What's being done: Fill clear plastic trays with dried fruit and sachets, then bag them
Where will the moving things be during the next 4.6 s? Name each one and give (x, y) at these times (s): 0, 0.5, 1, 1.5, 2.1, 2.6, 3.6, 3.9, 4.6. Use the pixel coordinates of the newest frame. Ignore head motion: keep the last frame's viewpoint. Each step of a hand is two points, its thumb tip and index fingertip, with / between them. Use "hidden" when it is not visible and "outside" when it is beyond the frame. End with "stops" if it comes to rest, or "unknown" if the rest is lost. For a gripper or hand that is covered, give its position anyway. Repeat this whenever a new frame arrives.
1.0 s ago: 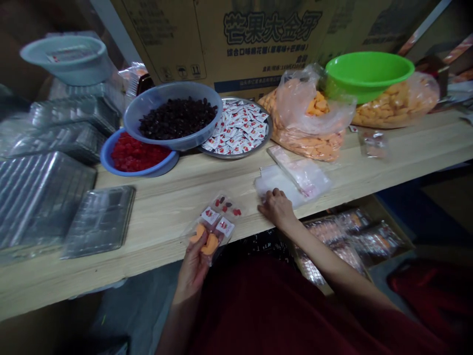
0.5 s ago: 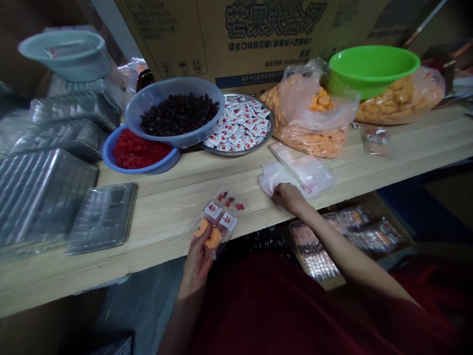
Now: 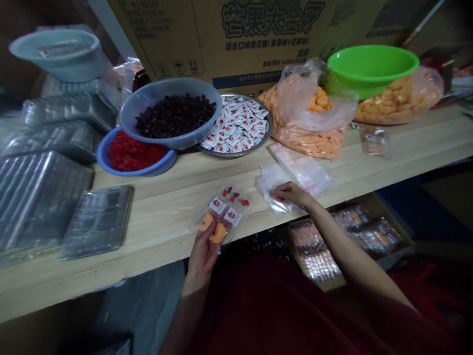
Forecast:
filled clear snack tray: (224, 215) (224, 208) (221, 210) (220, 210) (248, 208) (257, 219) (260, 210) (267, 200) (257, 205)
clear plastic bag: (277, 184) (279, 181) (279, 182) (278, 185) (279, 184) (279, 185) (278, 189) (269, 197) (257, 203)
left hand: (215, 222)/(213, 213) (216, 217)/(213, 207) (212, 219)/(209, 209) (211, 220)/(208, 209) (243, 215)/(239, 209) (255, 228)/(250, 221) (255, 214)/(250, 209) (236, 205)/(252, 202) (230, 213)/(228, 215)
right hand: (270, 192)/(277, 199) (269, 197)/(271, 196) (267, 200)/(268, 196) (271, 198)/(273, 198) (274, 193)/(278, 196) (277, 192)/(277, 194) (271, 207)/(270, 212) (249, 214)/(248, 221) (233, 246)/(233, 213)

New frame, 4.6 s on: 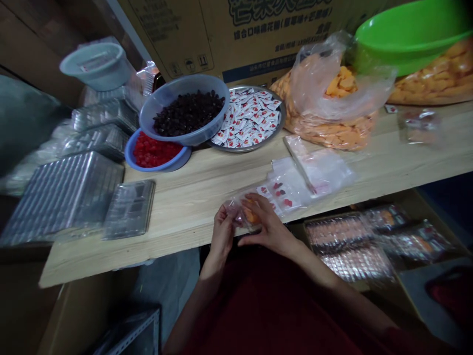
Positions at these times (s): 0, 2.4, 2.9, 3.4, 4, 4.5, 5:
left hand: (237, 208)/(235, 209) (56, 240)/(48, 237) (34, 234)/(41, 243) (42, 234)/(45, 240) (34, 235)/(44, 241) (39, 246)/(40, 251) (86, 283)/(101, 281)

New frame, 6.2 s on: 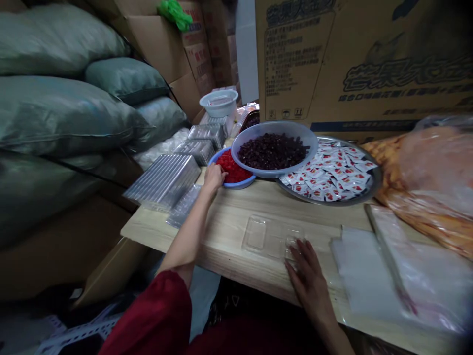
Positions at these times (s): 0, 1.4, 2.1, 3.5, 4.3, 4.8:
red and dark dried fruit pieces: hidden (287, 180) (297, 233) stops
red dried fruit pieces: hidden hidden hidden hidden (234, 169) (246, 191)
left hand: (229, 172)/(223, 171) (291, 184)/(290, 180) (241, 164)/(232, 166) (304, 252)/(310, 256) (239, 171)/(236, 171) (250, 191)/(247, 191)
right hand: (292, 267)/(291, 249) (303, 274)/(296, 259) (303, 274)/(297, 260) (312, 276)/(305, 262) (303, 272)/(300, 256) (317, 279)/(312, 263)

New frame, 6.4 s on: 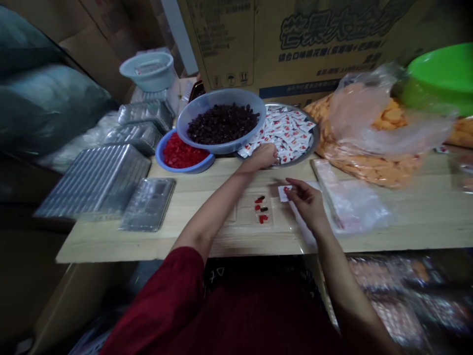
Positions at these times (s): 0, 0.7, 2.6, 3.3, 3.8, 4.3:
white and red sachet: (285, 192) (245, 218) (248, 214) stops
left hand: (276, 162)/(274, 160) (273, 164)/(274, 160) (233, 206)/(234, 202) (234, 213)/(233, 210) (233, 209)/(233, 207) (240, 204)/(238, 199)
right hand: (286, 190)/(285, 181) (243, 227)/(237, 221) (397, 111)/(395, 114) (364, 122)/(365, 119) (402, 111)/(420, 104) (404, 108)/(415, 103)

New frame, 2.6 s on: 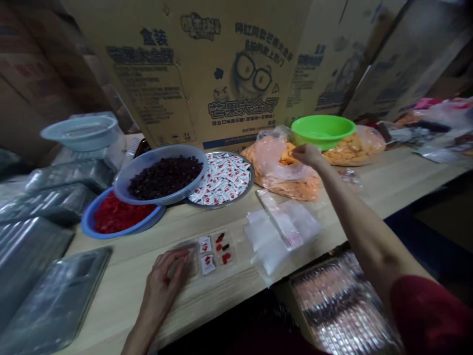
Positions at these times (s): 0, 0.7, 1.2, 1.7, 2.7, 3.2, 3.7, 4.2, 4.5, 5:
orange mango-shaped piece: hidden hidden (301, 153) (299, 152) (182, 255) (195, 252) stops
orange mango-shaped piece: hidden hidden hidden hidden hidden hidden hidden (291, 156) (280, 180) (180, 266)
left hand: (186, 262)/(189, 257) (188, 270)/(189, 266) (187, 266)/(188, 262) (193, 257)/(193, 252) (176, 260)/(174, 255) (184, 260)/(183, 253) (186, 254)/(185, 245) (187, 262)/(179, 255) (187, 257)/(182, 251) (178, 267)/(173, 264)
right hand: (290, 155)/(290, 157) (280, 161)/(280, 160) (294, 154)/(300, 150) (293, 153)/(297, 151) (204, 259)/(191, 251) (256, 221)/(251, 212) unknown

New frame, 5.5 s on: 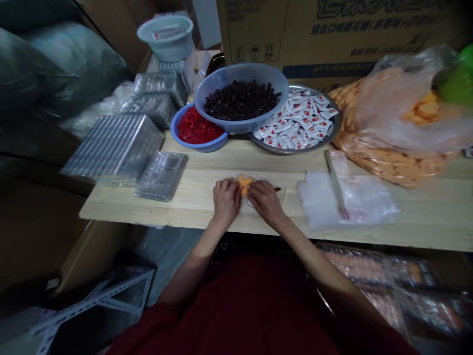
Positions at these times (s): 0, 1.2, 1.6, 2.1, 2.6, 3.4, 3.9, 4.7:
left hand: (241, 189)/(241, 188) (237, 186)/(242, 182) (242, 188)/(248, 179) (177, 175)/(173, 173) (172, 176)/(173, 179) (170, 174)/(171, 178) (175, 176)/(171, 181) (160, 170)/(162, 171)
right hand: (250, 195)/(245, 195) (248, 185)/(242, 182) (254, 187)/(249, 179) (259, 208)/(254, 181) (260, 221)/(260, 198) (252, 230)/(248, 211) (251, 227)/(246, 211) (248, 229)/(241, 216)

